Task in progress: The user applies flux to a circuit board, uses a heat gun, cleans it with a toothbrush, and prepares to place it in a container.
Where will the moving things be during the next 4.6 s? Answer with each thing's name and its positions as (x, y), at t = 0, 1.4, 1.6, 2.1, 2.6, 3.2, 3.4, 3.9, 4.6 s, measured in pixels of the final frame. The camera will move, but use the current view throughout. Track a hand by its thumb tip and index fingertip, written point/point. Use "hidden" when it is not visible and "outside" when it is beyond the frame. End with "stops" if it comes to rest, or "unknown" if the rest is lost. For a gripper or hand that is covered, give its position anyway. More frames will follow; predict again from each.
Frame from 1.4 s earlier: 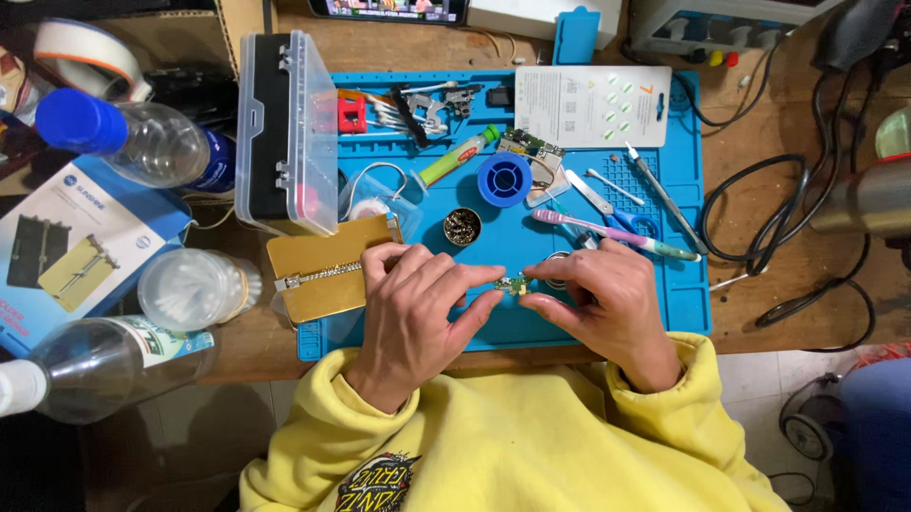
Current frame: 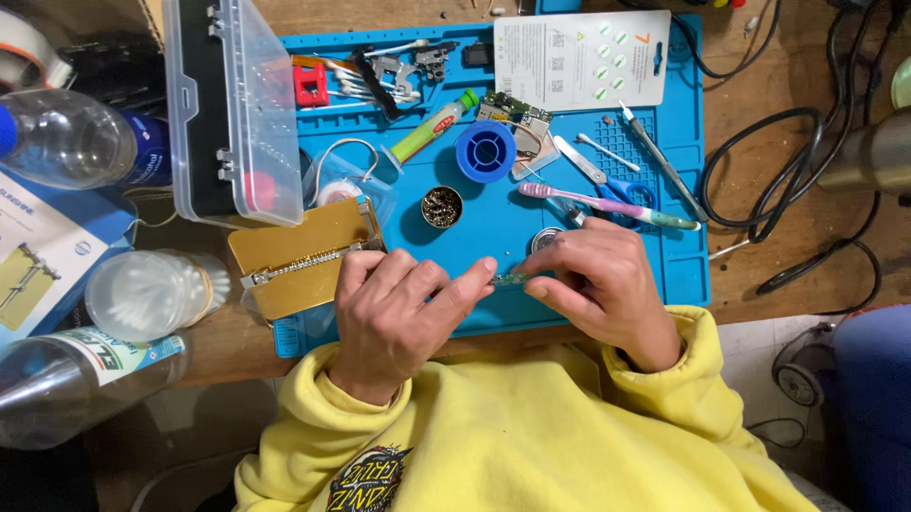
small green circuit board: (508, 280) (471, 246) stops
flux syringe with green cap: (430, 129) (430, 129) (430, 129) (430, 129) (494, 267) (444, 271) (425, 284) (464, 271) (451, 284)
tan rubber band: hidden hidden hidden hidden hidden hidden (557, 303) (518, 282) (515, 256)
left hand: (486, 269)/(490, 263) (465, 249)/(464, 238) (449, 203)/(428, 173) (441, 127)/(452, 79) (506, 276)/(504, 193) (455, 283)/(421, 189) (443, 293)/(421, 210) (496, 277)/(465, 192) (519, 308)/(504, 251)
right hand: (523, 283)/(516, 273) (717, 273)/(634, 276) (601, 287)/(580, 242) (565, 272)/(568, 242) (497, 334)/(554, 230) (505, 312)/(515, 275) (603, 233)/(550, 222) (550, 295)/(563, 242) (526, 268)/(553, 255)

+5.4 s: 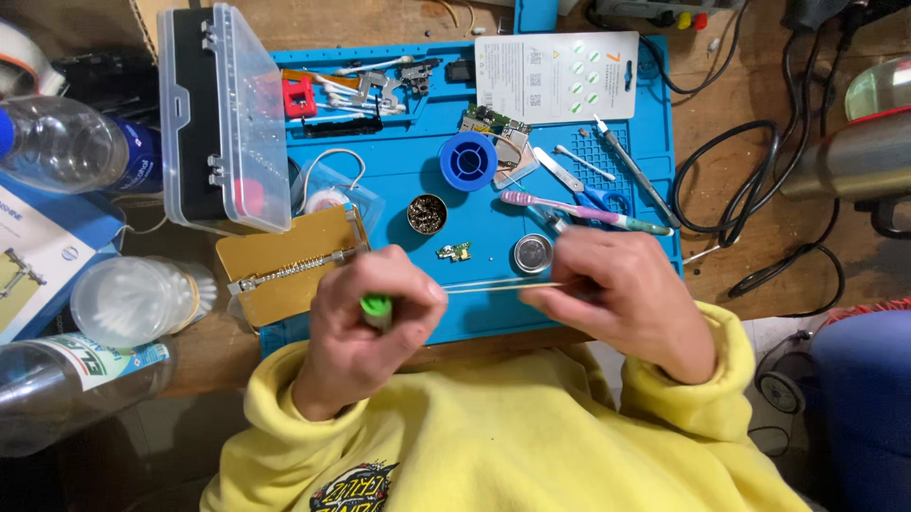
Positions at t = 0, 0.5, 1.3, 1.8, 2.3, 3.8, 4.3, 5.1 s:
flux syringe with green cap: (376, 311) (459, 286) (459, 342) (445, 298) (412, 286) hidden hidden hidden
tan rubber band: (495, 286) (534, 259) (517, 294) (499, 290) (496, 278) (456, 288) (435, 288) (445, 283)
left hand: (438, 314)/(429, 300) (481, 256)/(476, 256) (489, 318)/(526, 299) (513, 291)/(502, 260) (477, 268)/(462, 269) (453, 300)/(461, 279) (434, 304)/(431, 285) (438, 297)/(454, 277)
right hand: (523, 293)/(580, 296) (609, 291)/(598, 301) (497, 334)/(510, 303) (491, 303)/(484, 302) (541, 275)/(520, 303) (436, 305)/(461, 272) (420, 310)/(434, 278) (431, 309)/(425, 261)

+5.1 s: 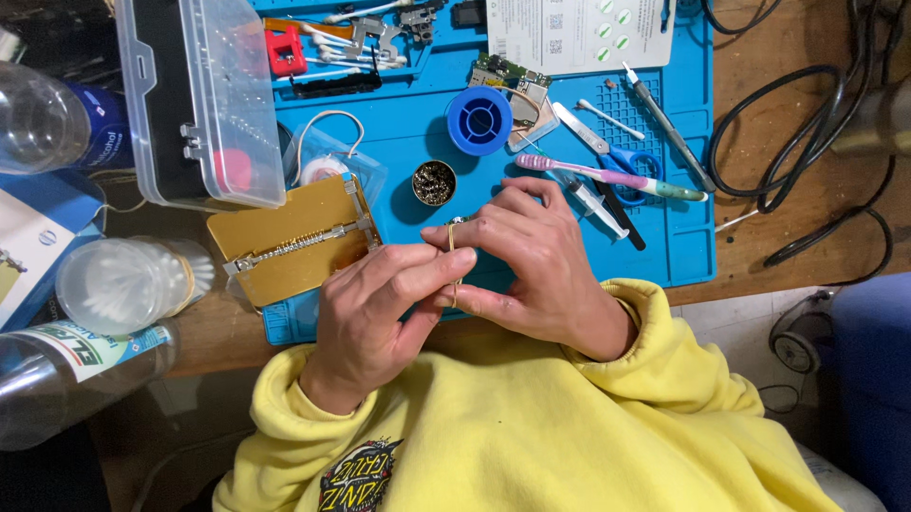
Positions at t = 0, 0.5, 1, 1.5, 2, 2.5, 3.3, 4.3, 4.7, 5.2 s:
flux syringe with green cap: hidden (442, 268) (452, 267) (462, 280) (461, 274) (458, 274) hidden (406, 277) (399, 271) (476, 261)
tan rubber band: (453, 263) (443, 260) (461, 259) (472, 278) (466, 292) (467, 266) (453, 253) (445, 260) (472, 258) (503, 251)
left hand: (446, 277)/(463, 257) (437, 280)/(434, 253) (461, 287)/(443, 255) (463, 285)/(463, 260) (464, 287)/(444, 250) (461, 277)/(432, 228) (448, 279)/(445, 262) (384, 288)/(357, 262) (370, 280)/(333, 223) (470, 290)/(459, 227)
right hand: (439, 294)/(431, 238) (443, 289)/(452, 246) (451, 287)/(443, 237) (455, 323)/(442, 234) (452, 320)/(434, 242) (449, 324)/(437, 234) (448, 288)/(462, 256) (450, 312)/(447, 288) (469, 292)/(471, 271) (477, 286)/(502, 259)

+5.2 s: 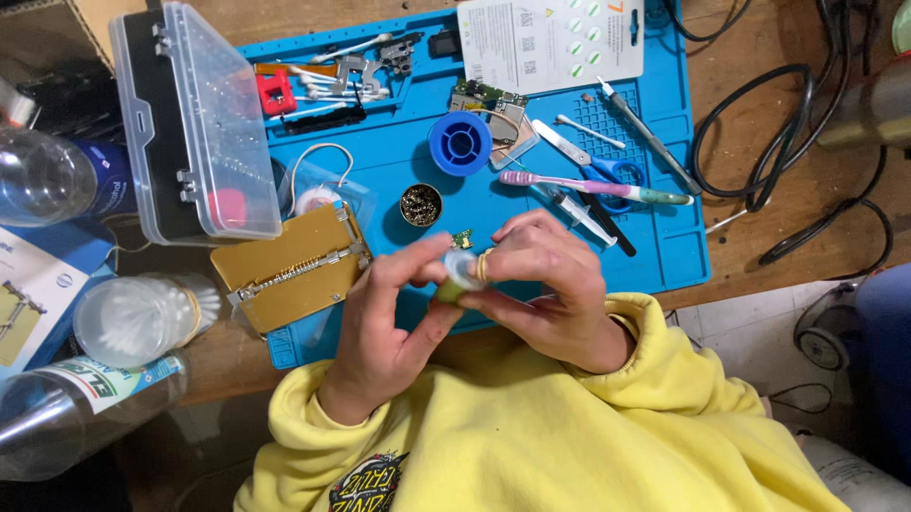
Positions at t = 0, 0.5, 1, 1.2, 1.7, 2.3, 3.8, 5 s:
flux syringe with green cap: (457, 277) (459, 288) (464, 281) (465, 279) (447, 287) (400, 282) (401, 277) (429, 271)
tan rubber band: (481, 266) (464, 259) (461, 290) (460, 287) (446, 275) (416, 268) (407, 285) (426, 280)
left hand: (454, 305)/(440, 245) (482, 306)/(427, 222) (473, 294)/(464, 243) (479, 295)/(458, 269) (458, 313)/(419, 275) (404, 288)/(348, 282) (384, 278)/(332, 266) (436, 278)/(368, 280)
right hand: (459, 301)/(480, 274) (492, 276)/(451, 255) (461, 308)/(439, 248) (460, 305)/(449, 268) (467, 282)/(457, 289) (452, 296)/(453, 285) (462, 312)/(467, 270) (444, 296)/(480, 270)

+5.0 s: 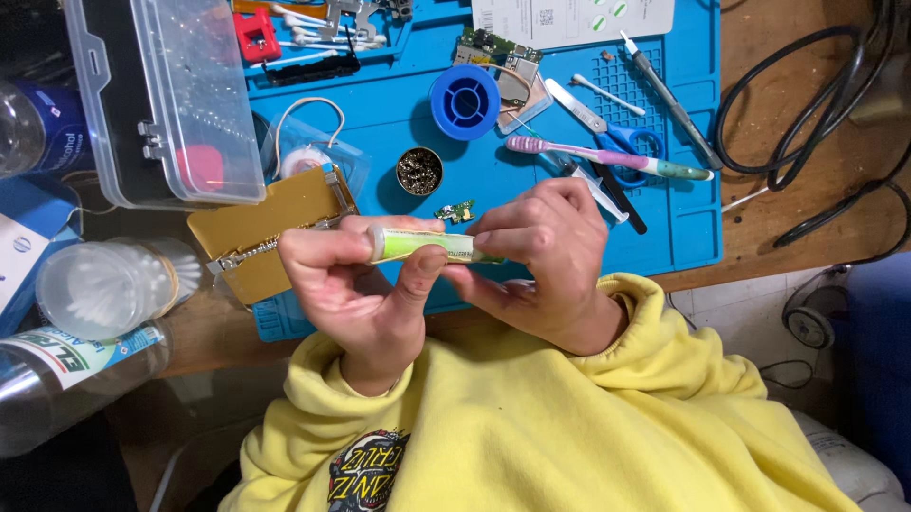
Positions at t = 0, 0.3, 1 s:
flux syringe with green cap: (427, 246) (420, 241) (488, 213)
tan rubber band: (424, 256) (417, 228) (494, 219)
left hand: (436, 254)/(359, 255) (435, 245)/(360, 256) (472, 235)/(410, 248)
right hand: (443, 273)/(483, 246) (455, 242)/(464, 237) (502, 230)/(543, 256)

